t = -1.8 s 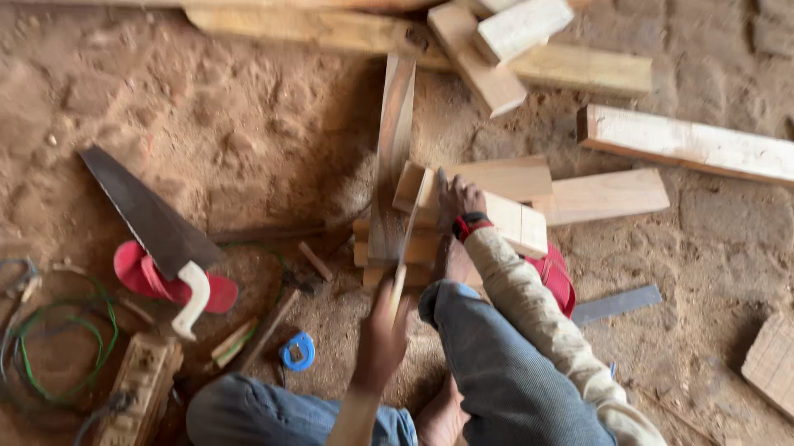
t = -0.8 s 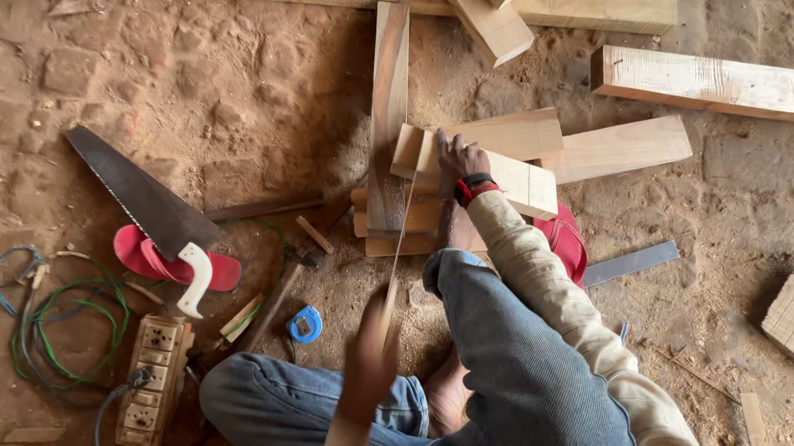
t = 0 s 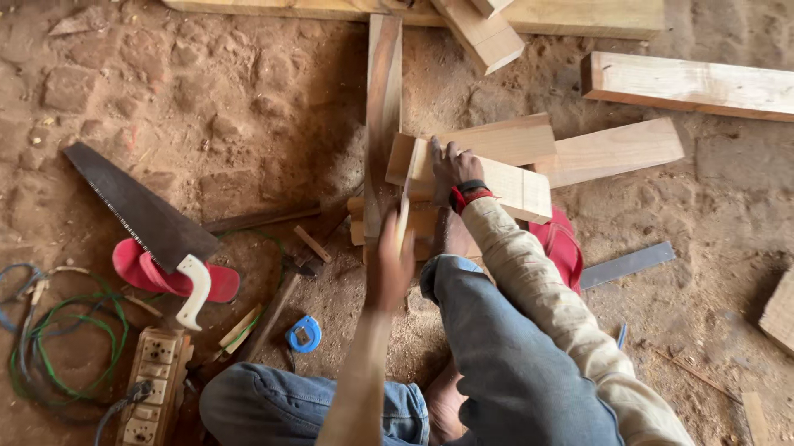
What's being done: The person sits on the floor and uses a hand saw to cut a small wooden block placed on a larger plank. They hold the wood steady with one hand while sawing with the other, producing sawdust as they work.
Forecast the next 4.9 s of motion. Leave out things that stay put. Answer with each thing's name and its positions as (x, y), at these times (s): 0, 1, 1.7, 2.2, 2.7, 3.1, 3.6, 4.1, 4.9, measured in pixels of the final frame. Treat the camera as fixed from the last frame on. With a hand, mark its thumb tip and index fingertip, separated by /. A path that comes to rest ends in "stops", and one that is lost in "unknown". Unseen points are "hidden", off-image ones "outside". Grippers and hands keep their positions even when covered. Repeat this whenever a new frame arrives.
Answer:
narrow hand saw with straight wooden handle: (412, 167) (406, 201) (341, 237) (331, 253) (368, 249) (387, 251) (400, 183) (391, 272) (389, 267)
short pale wooden block with pencil lines: (470, 178) (470, 178) (469, 173) (478, 177) (471, 159) (464, 178) stops
left hand: (410, 237)/(395, 211) (398, 301)/(383, 267) (351, 367)/(329, 346) (353, 367)/(332, 346) (372, 359)/(354, 329) (393, 345)/(370, 308) (407, 249)/(389, 227) (393, 365)/(374, 333) (383, 353)/(367, 318)
right hand: (440, 193)/(438, 135) (440, 198)/(438, 135) (440, 191)/(458, 140) (441, 188)/(448, 155) (432, 193)/(437, 126) (434, 197)/(428, 138) (430, 188)/(425, 136) (425, 189)/(427, 136) (431, 161)/(426, 129)

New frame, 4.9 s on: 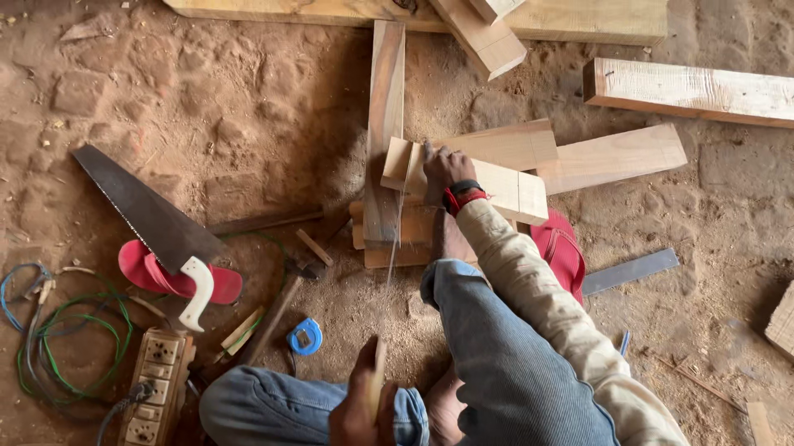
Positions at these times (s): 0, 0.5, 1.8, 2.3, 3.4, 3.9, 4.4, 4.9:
narrow hand saw with straight wooden handle: (391, 270) (399, 202) (259, 245) (339, 245) (398, 227) (408, 171) (382, 221) (394, 223)
left hand: (383, 356)/(368, 321) (395, 291)/(380, 260) (278, 428)/(235, 391) (354, 366)/(324, 342) (396, 311)/(388, 287) (409, 235)/(397, 216) (373, 320)/(365, 304) (390, 302)/(380, 280)
right hand: (434, 165)/(429, 133) (432, 172)/(432, 131) (429, 181)/(431, 135) (438, 178)/(430, 151) (431, 212)/(423, 147) (428, 217)/(419, 153) (412, 216)/(407, 152) (420, 212)/(413, 149)

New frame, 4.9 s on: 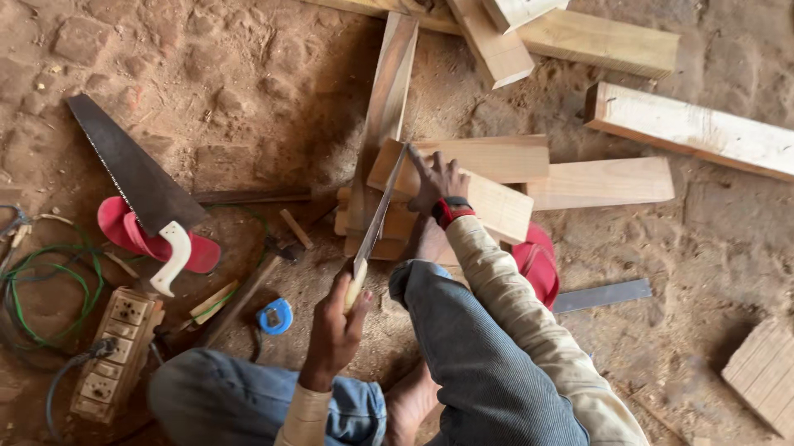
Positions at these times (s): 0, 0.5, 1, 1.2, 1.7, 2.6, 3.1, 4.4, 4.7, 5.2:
narrow hand saw with straight wooden handle: (380, 217) (395, 195) (380, 230) (369, 260) (389, 210) (363, 271) (391, 185) (411, 136) (367, 260) (408, 154)
left hand: (364, 293)/(357, 270) (383, 266)/(379, 245) (369, 310)/(361, 277) (349, 352)/(338, 313) (377, 290)/(370, 264) (344, 370)/(336, 345) (384, 254)/(379, 235) (405, 197)/(397, 193) (346, 348)/(337, 313) (396, 218)/(392, 205)
right hand: (410, 210)/(410, 146) (420, 216)/(422, 152) (417, 212)/(419, 148) (417, 214)/(419, 152) (416, 211)/(420, 151) (413, 209)/(417, 150) (413, 210)/(418, 151) (421, 192)/(423, 152) (424, 190)/(424, 149) (409, 198)/(422, 159)

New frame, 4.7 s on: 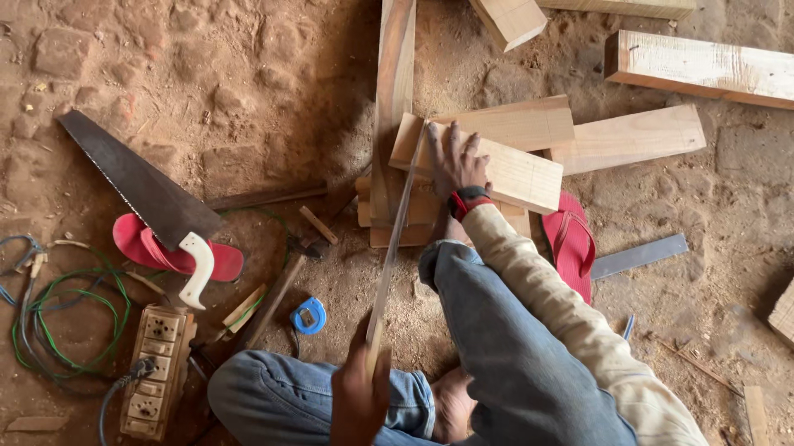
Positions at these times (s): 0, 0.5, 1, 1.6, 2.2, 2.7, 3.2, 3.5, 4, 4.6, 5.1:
narrow hand saw with straight wooden handle: (393, 248) (423, 133) (417, 153) (395, 239) (392, 247) (419, 138) (413, 156) (407, 178) (425, 119) (413, 179) (393, 258)
left hand: (384, 339)/(370, 306) (418, 202)/(412, 188) (414, 228)/(410, 219) (387, 322)/(372, 291) (383, 341)/(367, 307) (411, 220)/(400, 199) (409, 229)/(400, 209) (400, 273)/(387, 249) (419, 190)/(413, 179) (407, 254)/(400, 233) (379, 358)/(369, 329)
right hand: (438, 169)/(434, 126) (423, 178)/(433, 136) (423, 176)/(433, 136) (420, 175)/(430, 135) (418, 173)/(428, 133) (417, 173)/(428, 133) (419, 173)/(431, 134) (423, 173)/(432, 134) (420, 173)/(431, 134) (424, 171)/(435, 133) (428, 171)/(437, 132)

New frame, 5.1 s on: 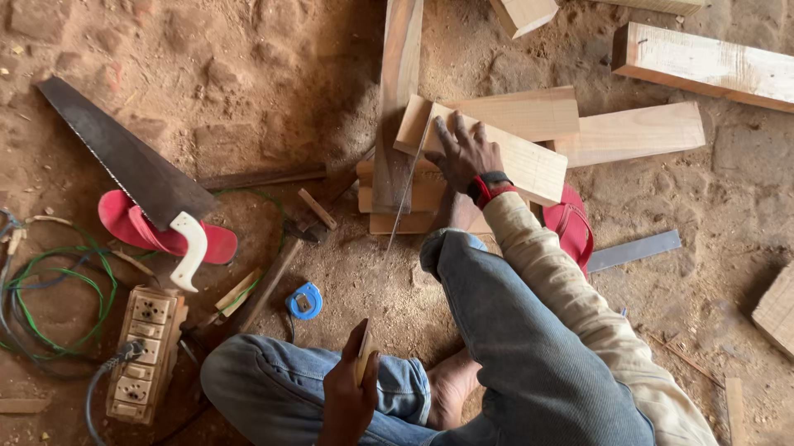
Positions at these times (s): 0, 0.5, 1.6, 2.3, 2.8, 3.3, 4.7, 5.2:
narrow hand saw with straight wooden handle: (391, 245) (417, 157) (405, 190) (408, 171) (385, 245) (408, 168) (400, 198) (431, 98)
left hand: (374, 346)/(364, 316) (410, 233)/(400, 208) (391, 272)/(385, 247) (395, 255)/(390, 234) (368, 351)/(355, 319) (396, 252)/(389, 228) (386, 278)/(381, 256) (418, 179)/(412, 168)

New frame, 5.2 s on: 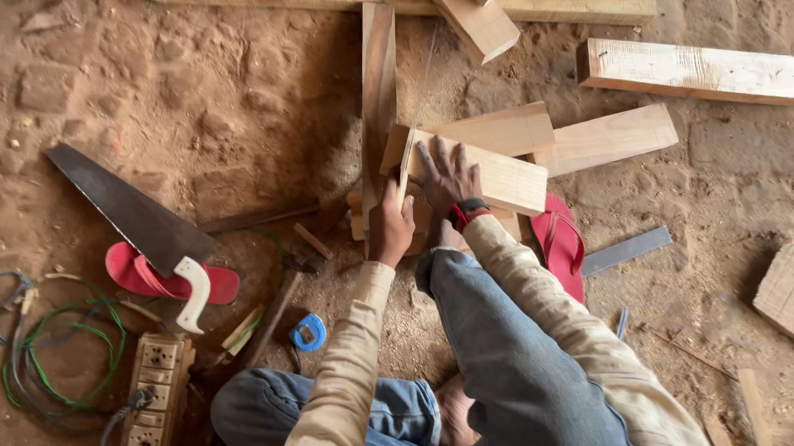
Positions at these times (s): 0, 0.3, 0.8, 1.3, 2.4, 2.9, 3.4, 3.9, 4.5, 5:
narrow hand saw with straight wooden handle: (412, 126) (376, 276) (404, 151) (395, 194) (389, 228) (410, 138) (381, 270) (410, 149) (411, 135) (381, 258)
left hand: (408, 203)/(402, 193) (366, 363)/(360, 348) (399, 232)/(392, 221) (391, 272)/(385, 263) (387, 310)/(375, 284) (406, 208)/(398, 200) (371, 382)/(350, 350) (403, 225)/(399, 216) (407, 212)/(399, 203) (373, 361)/(369, 355)

